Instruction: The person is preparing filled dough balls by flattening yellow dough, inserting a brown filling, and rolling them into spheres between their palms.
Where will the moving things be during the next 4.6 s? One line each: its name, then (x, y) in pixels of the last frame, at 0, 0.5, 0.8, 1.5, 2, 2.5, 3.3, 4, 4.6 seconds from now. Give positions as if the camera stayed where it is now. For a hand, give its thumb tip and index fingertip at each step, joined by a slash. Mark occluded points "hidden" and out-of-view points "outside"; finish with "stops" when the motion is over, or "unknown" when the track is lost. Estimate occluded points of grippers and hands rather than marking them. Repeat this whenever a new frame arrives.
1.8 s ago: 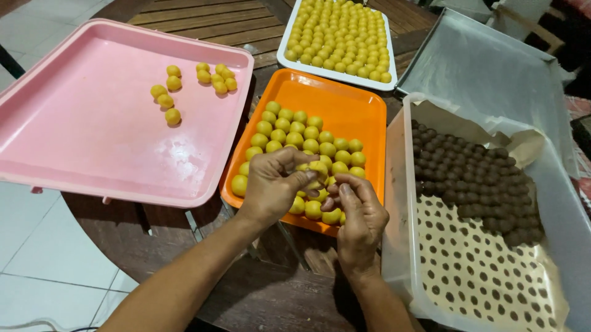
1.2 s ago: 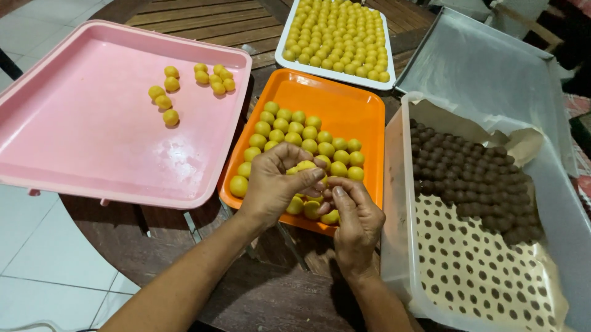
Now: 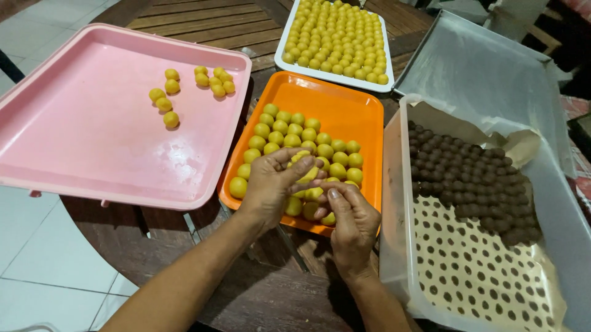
yellow dough piece: (305, 167) (300, 163) (289, 166) (332, 175) (343, 185) (339, 188) (355, 195) (357, 191) (361, 196)
brown filling ball: hidden hidden hidden hidden hidden (423, 201) (442, 174) (369, 187) (358, 190)
left hand: (312, 162)/(311, 154) (305, 158)/(305, 149) (303, 169)/(295, 156) (343, 167)/(339, 162) (348, 177)/(345, 164) (351, 191)/(346, 179) (359, 191)/(361, 186) (351, 171)/(360, 180) (358, 176)/(363, 183)
right hand: (333, 191)/(318, 186) (331, 192)/(318, 190) (323, 198)/(312, 195) (481, 173)/(464, 163) (432, 205)/(417, 177) (416, 209)/(424, 194) (439, 185)/(443, 170) (370, 195)/(366, 173) (369, 211)/(361, 174)

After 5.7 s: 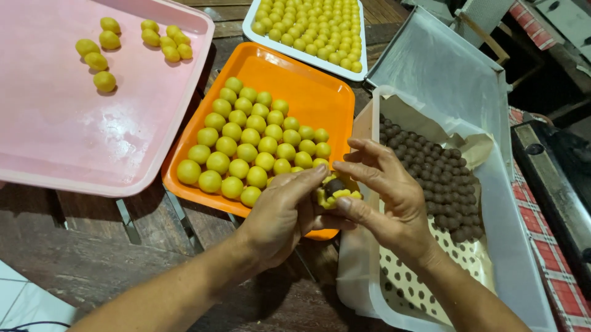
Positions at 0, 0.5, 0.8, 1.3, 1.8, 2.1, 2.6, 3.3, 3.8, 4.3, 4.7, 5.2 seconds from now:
yellow dough piece: (337, 193) (339, 171) (335, 170) (340, 182) (349, 180) (343, 188) (350, 197) (355, 195) (346, 182) (341, 171) (348, 181) (350, 184)
brown filling ball: (334, 187) (328, 168) (327, 169) (335, 184) (337, 181) (339, 178) (347, 192) (359, 193) (342, 176) (339, 164) (349, 176) hidden
left hand: (332, 173)/(347, 182) (331, 176)/(346, 169) (328, 179)/(340, 157) (338, 196)/(344, 163) (344, 200)/(366, 186) (333, 184)/(361, 181) (343, 197)/(358, 194) (343, 207)/(360, 171) (334, 183)/(345, 172) (328, 171)/(341, 165) (337, 185)/(348, 175) (337, 194)/(345, 181)
right hand: (340, 201)/(338, 165) (376, 181)/(358, 149) (355, 197)/(341, 162) (339, 218)/(357, 162) (352, 204)/(346, 167) (381, 187)/(370, 151) (363, 207)/(359, 166) (375, 195)/(357, 164) (347, 211)/(353, 152) (352, 208)/(368, 156) (355, 195)/(357, 163) (359, 193)/(356, 162)

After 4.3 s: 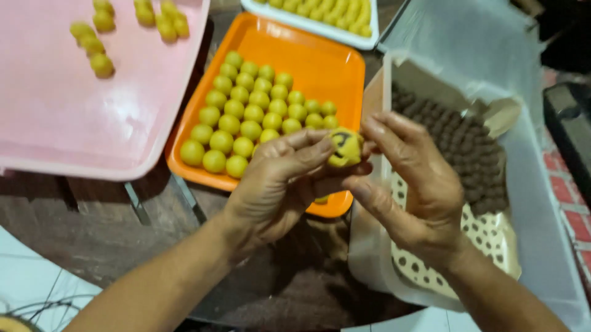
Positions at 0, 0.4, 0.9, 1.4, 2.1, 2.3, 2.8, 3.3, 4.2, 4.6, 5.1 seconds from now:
yellow dough piece: (344, 148) (351, 158) (354, 162) (337, 150) (311, 131) (317, 137) (335, 148) (347, 161) (341, 148) (337, 156) (339, 155)
brown filling ball: (341, 141) (352, 153) hidden hidden (309, 125) (315, 131) (334, 144) (346, 159) hidden hidden (342, 146)
left hand: (329, 149)/(344, 142) (339, 163)/(351, 152) (339, 173)/(347, 158) (270, 142)/(243, 123) (294, 127)/(307, 124) (304, 137)/(313, 130) (324, 152)/(336, 134) (330, 171)/(346, 133) (323, 145)/(349, 143) (325, 154)/(350, 152) (333, 166)/(340, 134)
right hand: (356, 187)/(371, 129) (359, 173)/(360, 139) (365, 170)/(361, 138) (381, 162)/(363, 124) (367, 216)/(350, 190) (316, 318)/(287, 284) outside (362, 185)/(357, 120) (372, 160)/(362, 124) (359, 168)/(357, 137) (357, 174)/(359, 144)

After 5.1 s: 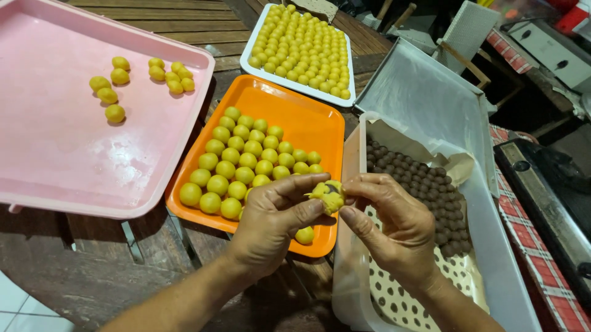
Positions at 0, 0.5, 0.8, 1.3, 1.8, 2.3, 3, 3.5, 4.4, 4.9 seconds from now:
yellow dough piece: (328, 196) (329, 198) (328, 204) (328, 204) (329, 208) (334, 211) (332, 217) (332, 207) stops
brown filling ball: (331, 189) (331, 192) (331, 196) (330, 195) (333, 198) (335, 202) (340, 211) (329, 201) (332, 202) hidden
left hand: (323, 205)/(328, 179) (329, 209)/(331, 179) (328, 211)/(334, 185) (323, 210)/(332, 186) (320, 209)/(336, 194) (323, 216)/(340, 194) (335, 228)/(335, 198) (323, 215)/(335, 189) (322, 214)/(338, 184) (317, 200)/(340, 191)
right hand: (343, 212)/(345, 188) (342, 211)/(346, 187) (342, 210)/(344, 198) (348, 212)/(344, 197) (350, 215)/(346, 203) (363, 207)/(355, 197) (350, 215)/(345, 195) (374, 210)/(364, 184) (364, 208)/(360, 177) (346, 211)/(335, 188)

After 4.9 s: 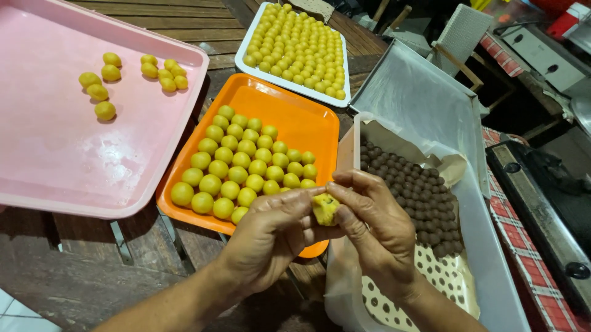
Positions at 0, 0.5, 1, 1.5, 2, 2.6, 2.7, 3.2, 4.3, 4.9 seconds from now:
left hand: (312, 199)/(335, 191) (318, 211)/(329, 201) (315, 200)/(329, 198) (318, 218)/(328, 196) (323, 217)/(331, 209) (313, 202)/(334, 187) (311, 198)/(332, 190) (316, 206)/(337, 199) (323, 214)/(333, 196) (320, 209)/(330, 198)
right hand: (340, 211)/(330, 187) (331, 218)/(323, 192) (340, 223)/(330, 187) (344, 233)/(339, 179) (335, 223)/(324, 192) (354, 212)/(344, 178) (348, 219)/(340, 181) (347, 216)/(325, 185) (337, 219)/(323, 187) (336, 216)/(319, 186)

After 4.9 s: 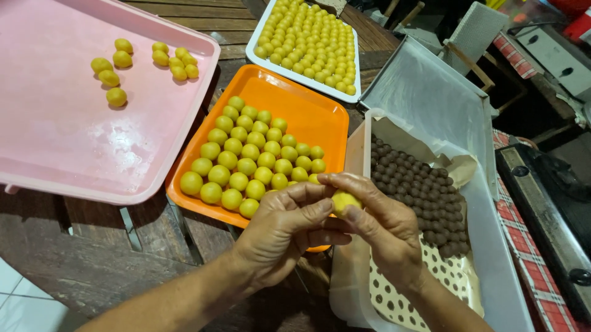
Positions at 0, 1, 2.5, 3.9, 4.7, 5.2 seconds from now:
yellow dough piece: (344, 204) (342, 205) (336, 197) (338, 208) (338, 204) (324, 197)
left hand: (331, 205)/(341, 194) (333, 207)/(335, 197) (325, 197)/(338, 186) (327, 205)/(344, 188) (331, 201)/(345, 194) (313, 183)/(335, 188)
right hand: (348, 212)/(331, 181) (349, 211)/(327, 181) (355, 210)/(338, 176) (359, 209)/(345, 174) (334, 215)/(333, 182) (352, 209)/(353, 165)

